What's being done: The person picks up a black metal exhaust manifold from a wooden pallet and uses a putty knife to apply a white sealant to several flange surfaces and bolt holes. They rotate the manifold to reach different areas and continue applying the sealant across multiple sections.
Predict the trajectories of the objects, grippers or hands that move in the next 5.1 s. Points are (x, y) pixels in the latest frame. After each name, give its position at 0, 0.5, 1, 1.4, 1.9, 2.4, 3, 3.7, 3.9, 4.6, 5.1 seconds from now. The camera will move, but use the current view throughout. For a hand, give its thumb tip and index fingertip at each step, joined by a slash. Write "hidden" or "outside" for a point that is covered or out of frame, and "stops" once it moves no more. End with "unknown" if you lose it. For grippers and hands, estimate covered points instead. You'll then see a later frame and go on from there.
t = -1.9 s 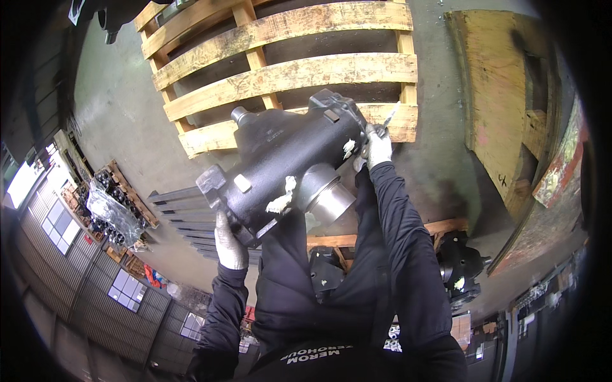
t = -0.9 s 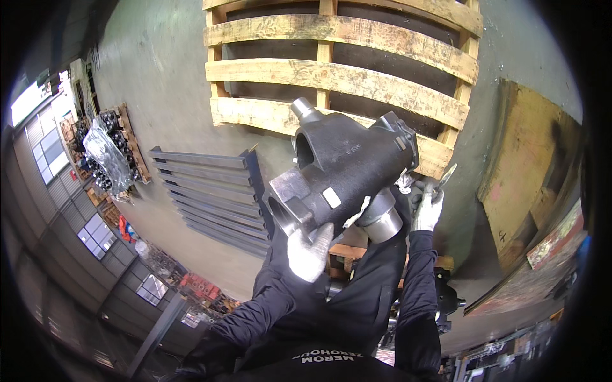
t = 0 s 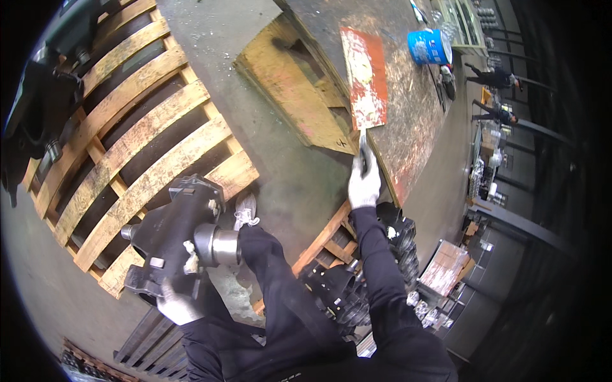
putty knife: (363, 149) (363, 144) (368, 145) (360, 155) (366, 152) (365, 152) (357, 153) (357, 139) (352, 132) (348, 161) (358, 154)
left hand: (163, 279)/(167, 277) (146, 282)/(152, 280) (148, 279)/(153, 277) (145, 278)/(150, 276) (145, 279)/(149, 276) (147, 278)/(150, 276) (152, 283)/(152, 282) (147, 281)/(151, 278) (146, 282)/(149, 279) stops
right hand: (358, 159)/(365, 146) (361, 152)/(363, 139) (371, 152)/(370, 143) (369, 154)/(359, 146) (374, 151)/(363, 147) (374, 150)/(365, 147) (366, 152)/(355, 153) (351, 146)/(357, 142) (344, 139)/(354, 134) (346, 170)/(350, 164) (365, 154)/(359, 153)

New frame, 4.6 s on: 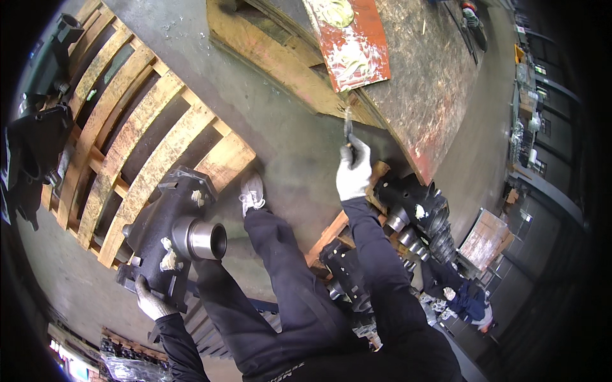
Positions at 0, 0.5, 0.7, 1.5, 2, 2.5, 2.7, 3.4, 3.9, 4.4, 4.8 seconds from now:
putty knife: (348, 132) (358, 123) (356, 124) (220, 172) (214, 171) (214, 169) (219, 171) (204, 164) (212, 171) (220, 171) (212, 175)
left hand: (137, 276)/(144, 273) (137, 279)/(143, 274) (139, 281)/(145, 276) (147, 287)/(150, 283) (143, 289)/(147, 287) stops
right hand: (345, 144)/(351, 136) (368, 122)/(360, 121) (365, 122)/(357, 123) (232, 176)/(223, 168) (224, 172)/(213, 169) (224, 168)/(213, 168) (230, 172)/(218, 169) (213, 162)/(204, 163) (222, 174)/(213, 168) (229, 175)/(220, 169) (220, 181)/(213, 174)

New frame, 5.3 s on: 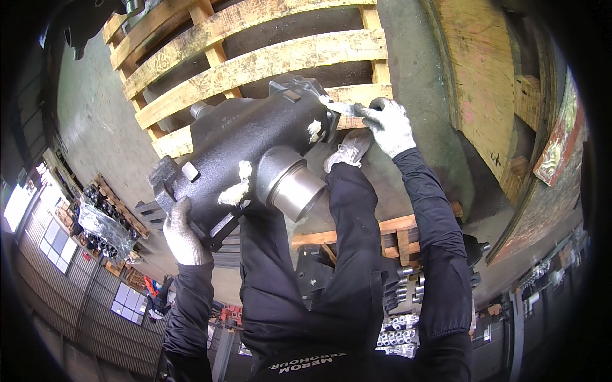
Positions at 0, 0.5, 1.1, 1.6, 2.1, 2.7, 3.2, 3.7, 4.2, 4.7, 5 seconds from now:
putty knife: (355, 110) (347, 94) (348, 104) (352, 113) (344, 106) (347, 112) (353, 110) (351, 106) (346, 103) (346, 104) (349, 111)
right hand: (368, 120)/(358, 109) (363, 100)/(348, 92) (354, 115)/(349, 101) (360, 125)/(356, 110) (349, 118)/(348, 108) (355, 125)/(353, 113) (360, 121)/(357, 108) (358, 115)/(350, 105) (357, 107)/(348, 104) stops

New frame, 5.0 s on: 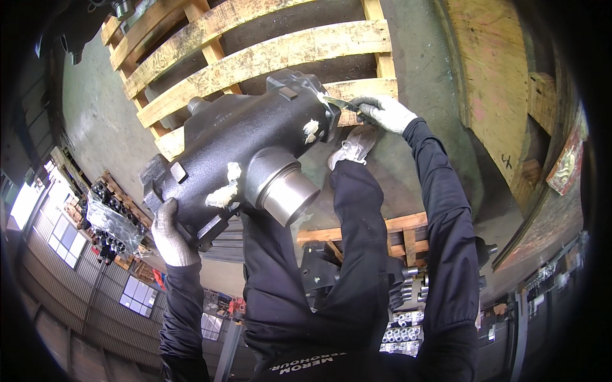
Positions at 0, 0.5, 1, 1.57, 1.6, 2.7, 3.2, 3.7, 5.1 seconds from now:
black cast metal manifold: (239, 150) (240, 149) (240, 149) (241, 149) (241, 149) (242, 151) (245, 152) (250, 161) (347, 139)
putty knife: (351, 107) (352, 103) (354, 102) (349, 111) (349, 111) (349, 102) (375, 111) (381, 149) hidden
left hand: (167, 202)/(173, 196) (167, 201)/(175, 197) (170, 201)/(178, 197) (171, 201)/(179, 198) (171, 201)/(179, 198) (172, 204)/(179, 199) (176, 205)/(184, 203) (224, 230)/(227, 232) (449, 181)/(416, 176)
right hand: (361, 106)/(351, 103) (363, 105)/(354, 100) (362, 107)/(354, 99) (358, 118)/(350, 106) (358, 118)/(351, 106) (363, 109)/(353, 99) (377, 118)/(373, 105) (370, 158)/(370, 154) (432, 176)/(432, 167)

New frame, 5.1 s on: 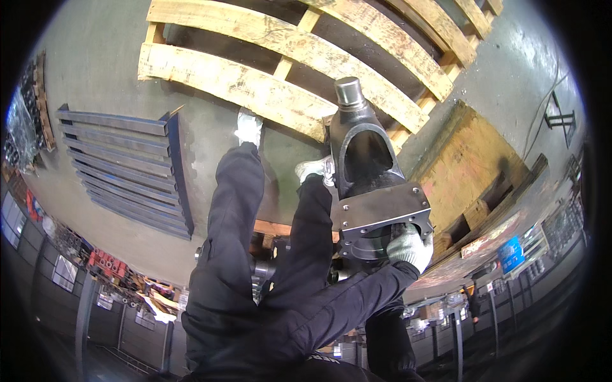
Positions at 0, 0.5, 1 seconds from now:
black cast metal manifold: (370, 177) (381, 174) (389, 170)
left hand: (428, 233)/(409, 223) (438, 237)/(414, 228) (447, 231)/(420, 222)
right hand: (423, 229)/(412, 220) (441, 230)/(424, 219) (446, 227)/(427, 212)

